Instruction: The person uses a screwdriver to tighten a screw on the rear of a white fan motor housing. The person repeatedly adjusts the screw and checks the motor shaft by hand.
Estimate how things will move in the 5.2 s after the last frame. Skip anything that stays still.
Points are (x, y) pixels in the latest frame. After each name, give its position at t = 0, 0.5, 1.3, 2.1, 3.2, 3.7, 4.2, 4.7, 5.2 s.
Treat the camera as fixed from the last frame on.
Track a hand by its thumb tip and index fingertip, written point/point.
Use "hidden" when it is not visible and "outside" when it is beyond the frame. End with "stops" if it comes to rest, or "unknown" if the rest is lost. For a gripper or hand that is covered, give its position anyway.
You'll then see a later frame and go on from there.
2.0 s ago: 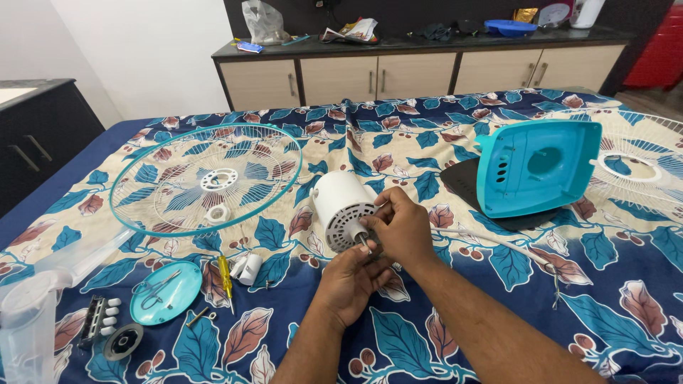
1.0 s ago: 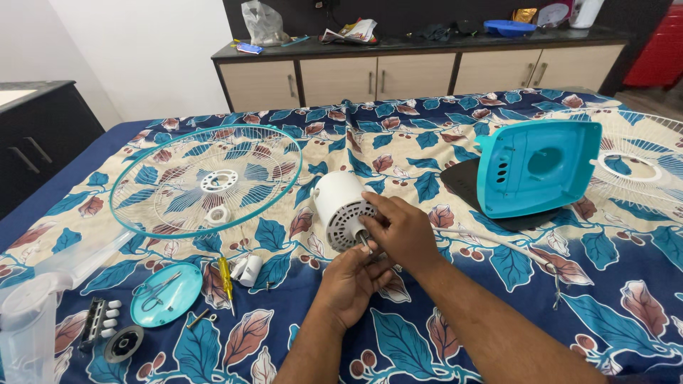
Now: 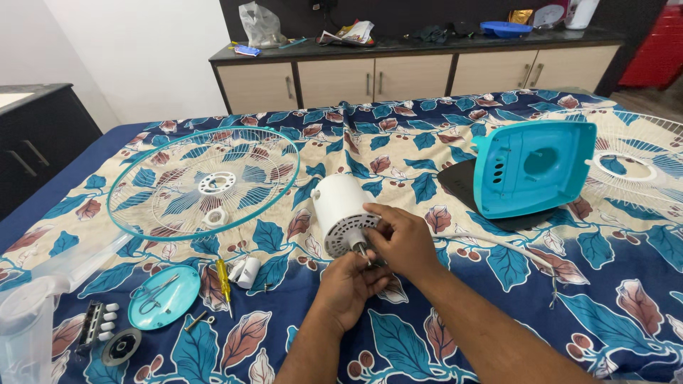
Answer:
yellow-handled screwdriver: (224, 283) (224, 283) (223, 283) (233, 264) (321, 248) (303, 246) (300, 247) stops
left hand: (365, 257)/(374, 254) (357, 260)/(368, 264) (238, 295)/(227, 287) (224, 285)/(215, 271) (353, 260)/(338, 270) (340, 256)/(322, 265) (336, 253)/(318, 267) (336, 254)/(323, 264) (330, 258)/(317, 261)
right hand: (366, 233)/(365, 205) (424, 228)/(427, 223) (411, 249)/(417, 246) (385, 263)/(388, 250) (373, 269)/(381, 263) (364, 257)/(364, 245) (366, 241)/(368, 234) (364, 238)/(370, 234) (397, 259)/(404, 259)

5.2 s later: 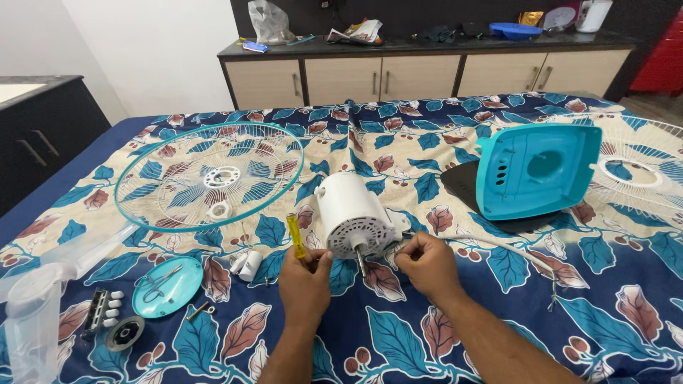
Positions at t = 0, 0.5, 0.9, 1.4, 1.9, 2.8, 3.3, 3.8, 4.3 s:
yellow-handled screwdriver: (297, 240) (211, 270) (194, 278) (210, 276) (236, 261) (378, 271) (419, 257) (431, 251) (431, 251)
left hand: (330, 252)/(317, 254) (245, 285)/(229, 283) (227, 290)/(212, 295) (236, 306)/(221, 298) (246, 290)/(235, 285) (357, 286)/(346, 284) (358, 248)/(346, 254) (356, 246)/(368, 255) (356, 240)/(373, 243)
right hand: (396, 255)/(403, 256) (390, 263)/(390, 258) (393, 259)/(392, 254) (391, 260)/(391, 256) (392, 261)/(391, 257) (403, 243)/(394, 241) (409, 247)/(406, 242) (423, 233)/(424, 231) (439, 204)/(426, 211)

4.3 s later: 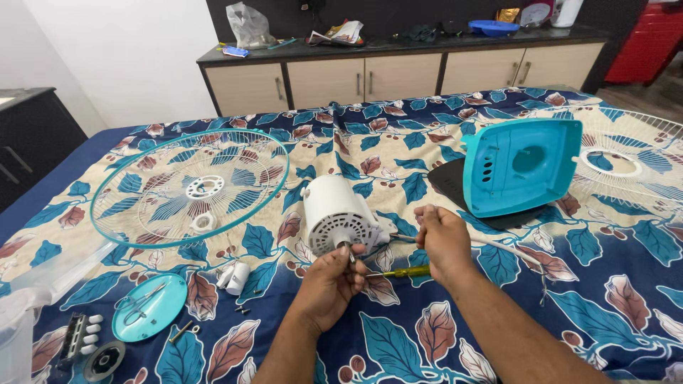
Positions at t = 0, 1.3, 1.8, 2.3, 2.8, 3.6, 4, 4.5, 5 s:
left hand: (343, 249)/(361, 251) (333, 244)/(338, 269) (345, 255)/(359, 263) stops
right hand: (427, 206)/(414, 214) (352, 256)/(348, 215) (361, 248)/(370, 217) (357, 249)/(347, 216) (358, 248)/(350, 214) (385, 235)/(376, 205) (385, 261)/(379, 248) (383, 247)/(374, 246) (377, 259)/(370, 253)

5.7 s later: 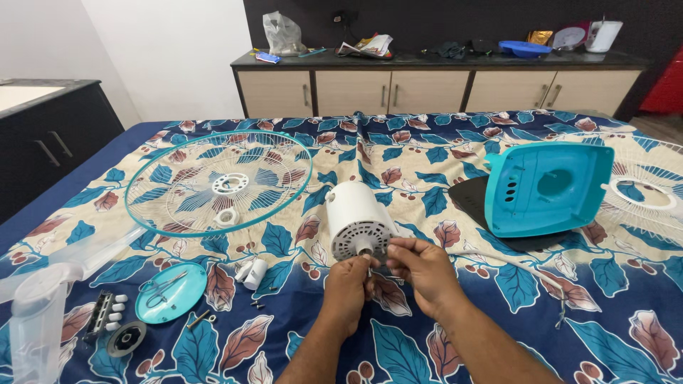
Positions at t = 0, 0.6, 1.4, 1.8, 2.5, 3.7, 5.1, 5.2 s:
yellow-handled screwdriver: (449, 283) (449, 283) (449, 283) (449, 283) (419, 279) (386, 287) (391, 267) (389, 265)
right hand: (395, 250)/(391, 245) (370, 242)/(373, 240) (369, 239)/(374, 243) (367, 239)/(376, 243) (412, 274)/(423, 262) (389, 293)/(380, 286) (389, 272)/(395, 271) (394, 273)/(391, 281)

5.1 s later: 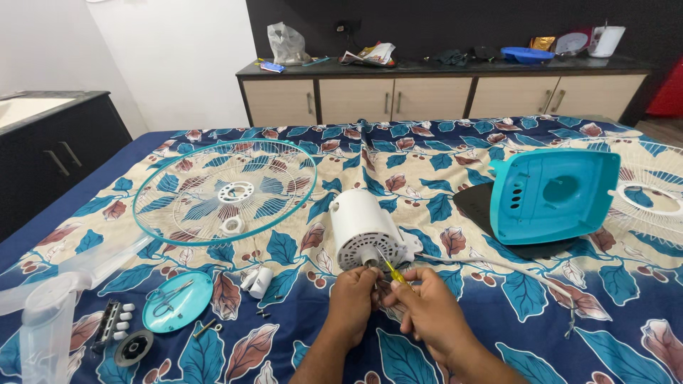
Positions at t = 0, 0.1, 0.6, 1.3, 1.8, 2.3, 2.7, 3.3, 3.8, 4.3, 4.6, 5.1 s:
right hand: (395, 281)/(401, 280) (400, 282)/(397, 290) (405, 272)/(392, 287) (407, 269)/(403, 285) (400, 267)/(397, 277) (399, 264)/(388, 276) (393, 270)/(390, 276) (394, 271)/(394, 271) (393, 270)/(392, 280) (397, 265)/(393, 268) (391, 270)/(393, 267) (399, 263)/(392, 271)

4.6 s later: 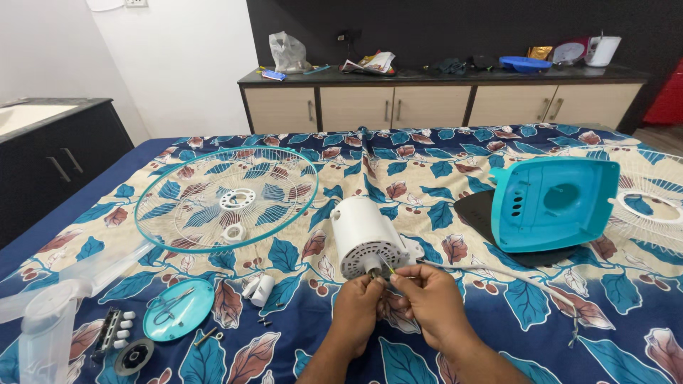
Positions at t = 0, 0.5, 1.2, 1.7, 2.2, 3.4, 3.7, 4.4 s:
yellow-handled screwdriver: (392, 273) (400, 287) (450, 268) (455, 278) (458, 281) (477, 283) (477, 283) hidden
small dark screw: (281, 305) (281, 305) hidden hidden hidden (405, 332) (414, 316) hidden
left hand: (381, 278)/(387, 292) (381, 278)/(389, 294) (381, 279)/(391, 288) (364, 301)/(362, 295) (276, 305)/(271, 303) (401, 312)/(406, 321) (403, 309)/(413, 314) (373, 314)/(373, 318)
right hand: (393, 277)/(395, 275) (401, 271)/(395, 279) (456, 275)/(449, 267) (451, 284)/(451, 276) (435, 297)/(435, 290) (414, 334)/(427, 304) (418, 323)/(417, 305) (424, 283)/(437, 283)

